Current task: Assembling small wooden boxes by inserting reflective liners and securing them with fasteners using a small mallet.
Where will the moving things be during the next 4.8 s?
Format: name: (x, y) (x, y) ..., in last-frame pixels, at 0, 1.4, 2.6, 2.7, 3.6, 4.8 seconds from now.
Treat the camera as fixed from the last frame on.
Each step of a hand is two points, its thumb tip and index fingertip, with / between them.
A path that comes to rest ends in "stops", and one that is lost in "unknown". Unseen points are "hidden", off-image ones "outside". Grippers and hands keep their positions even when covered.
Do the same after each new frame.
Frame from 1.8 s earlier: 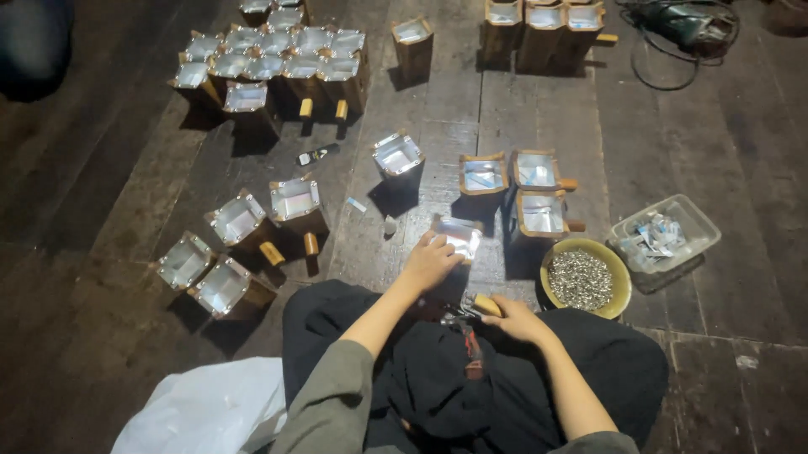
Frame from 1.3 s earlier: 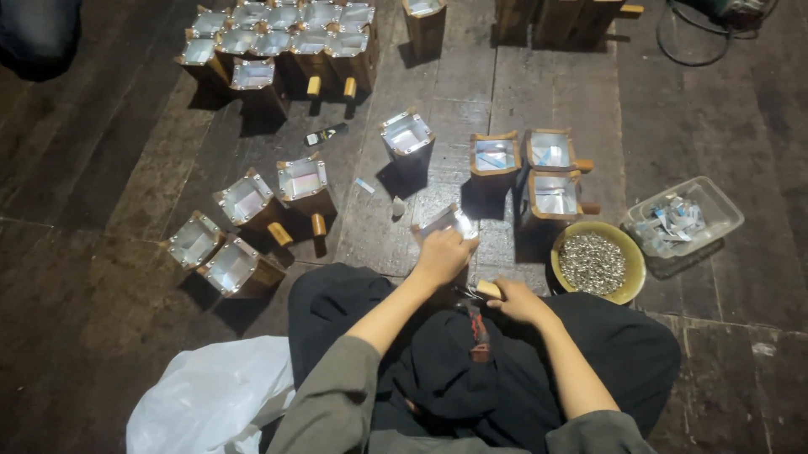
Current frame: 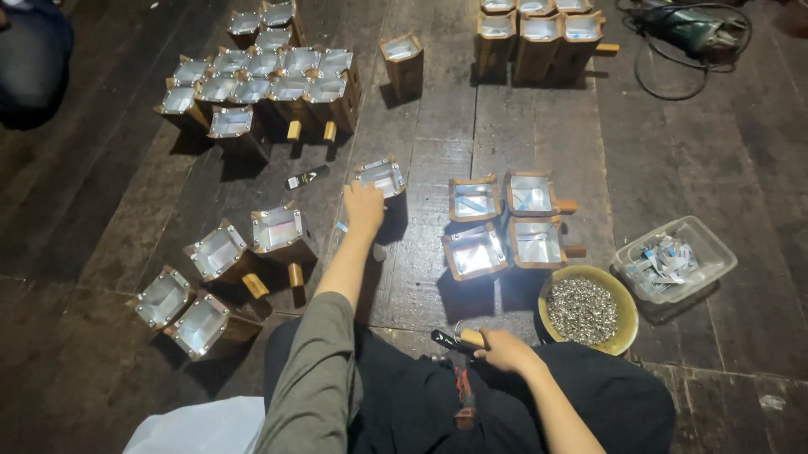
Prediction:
small wooden handle: (472, 338) (409, 346) (411, 342) (407, 339) (414, 339) (416, 333)
metal-lined wooden box with screwed rim: (383, 189) (369, 319) (366, 303) (366, 301) (365, 302) (381, 298)
left hand: (382, 204)/(375, 199) (370, 330)/(362, 314) (383, 325)/(382, 307) (381, 322)/(381, 307) (383, 321)/(381, 304) (400, 320)/(396, 303)
right hand: (479, 355)/(483, 339) (411, 360)/(412, 336) (402, 350)/(413, 331) (404, 347)/(411, 332) (410, 337)/(421, 331) (415, 341)/(424, 336)

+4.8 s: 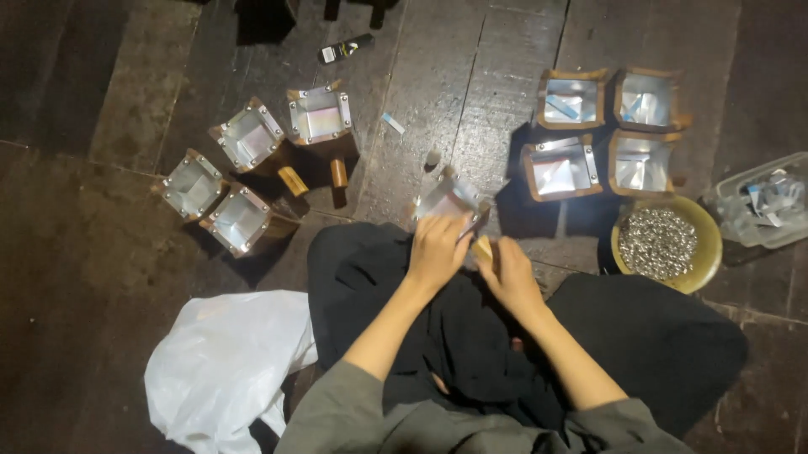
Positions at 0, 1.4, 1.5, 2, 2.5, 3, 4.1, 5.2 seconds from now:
small wooden handle: (482, 250) (490, 238) (493, 237) (498, 240) (490, 244) (494, 242) (495, 242) (493, 231)
metal-lined wooden box with screwed rim: (449, 209) (472, 205) (476, 195) (477, 186) (472, 204) (477, 199) stops
left hand: (471, 236)/(469, 217) (504, 215)/(475, 162) (518, 202)/(474, 153) (517, 197)/(462, 154) (507, 205)/(466, 163) (510, 204)/(471, 162) (511, 203)/(469, 155) (512, 203)/(474, 151)
right hand: (480, 257)/(492, 253) (494, 257)/(504, 237) (493, 253)/(503, 234) (495, 222)/(491, 235) (495, 218)/(481, 238) (493, 225)/(482, 233) (497, 227)/(484, 229) (488, 230)/(488, 230)

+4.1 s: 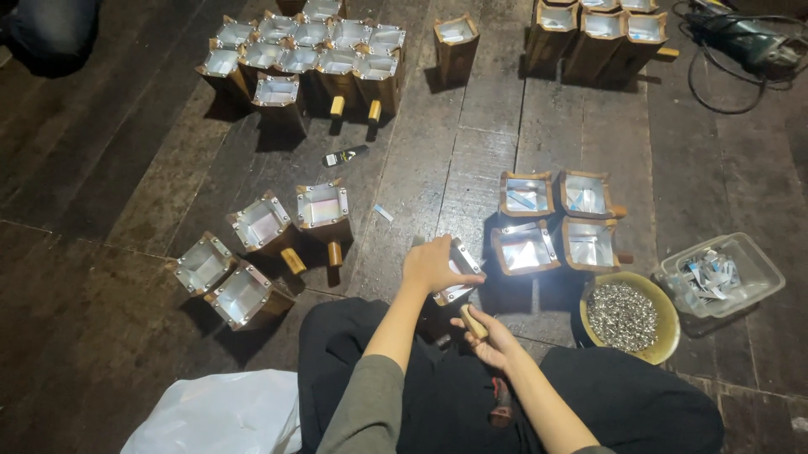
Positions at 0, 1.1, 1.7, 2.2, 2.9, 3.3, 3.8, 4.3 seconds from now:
right hand: (474, 309)/(463, 312) (466, 312)/(467, 313) (457, 327)/(464, 318) (458, 322)/(476, 313) (474, 319)/(475, 317) (467, 313)/(477, 307) (468, 320)/(468, 323) (462, 314)/(476, 318)

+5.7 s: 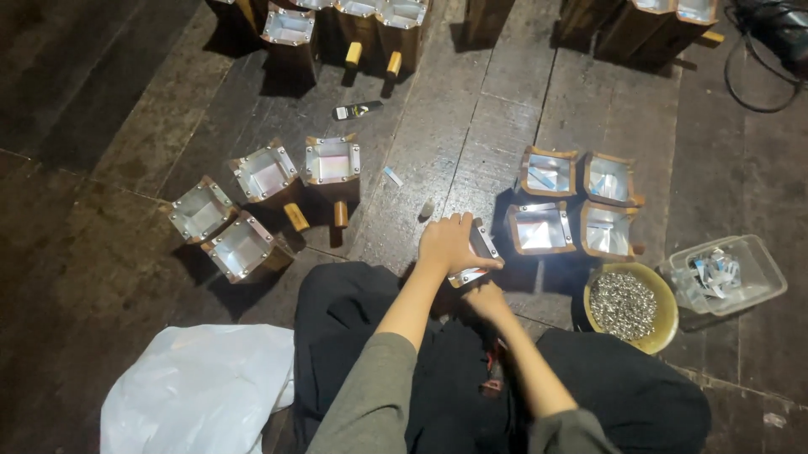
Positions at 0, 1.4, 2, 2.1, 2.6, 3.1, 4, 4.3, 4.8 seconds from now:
right hand: (472, 288)/(474, 288) (456, 285)/(474, 285) (469, 301)/(477, 301) (469, 299)/(472, 303) (465, 300)/(475, 296) (461, 308)/(462, 297) (471, 295)/(475, 298) (458, 300)/(465, 292) (471, 295)/(471, 294)

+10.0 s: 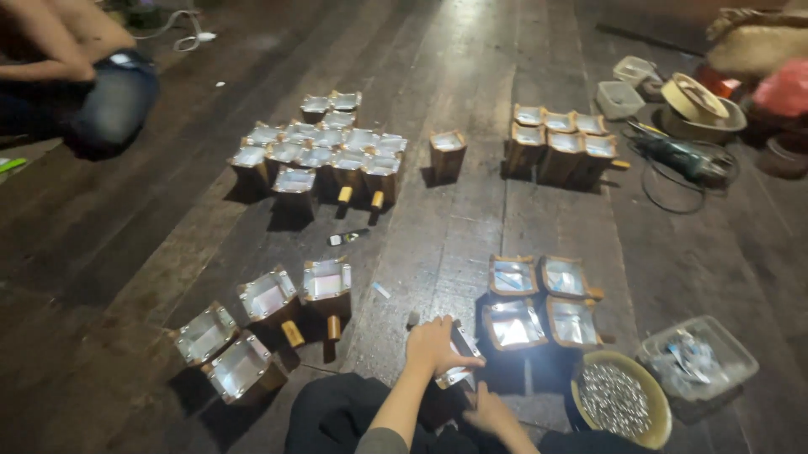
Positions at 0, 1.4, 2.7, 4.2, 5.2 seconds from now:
right hand: (468, 413)/(479, 396) (696, 402)/(709, 419) (455, 420)/(456, 411) (461, 410)/(466, 412) (462, 402)/(471, 401)

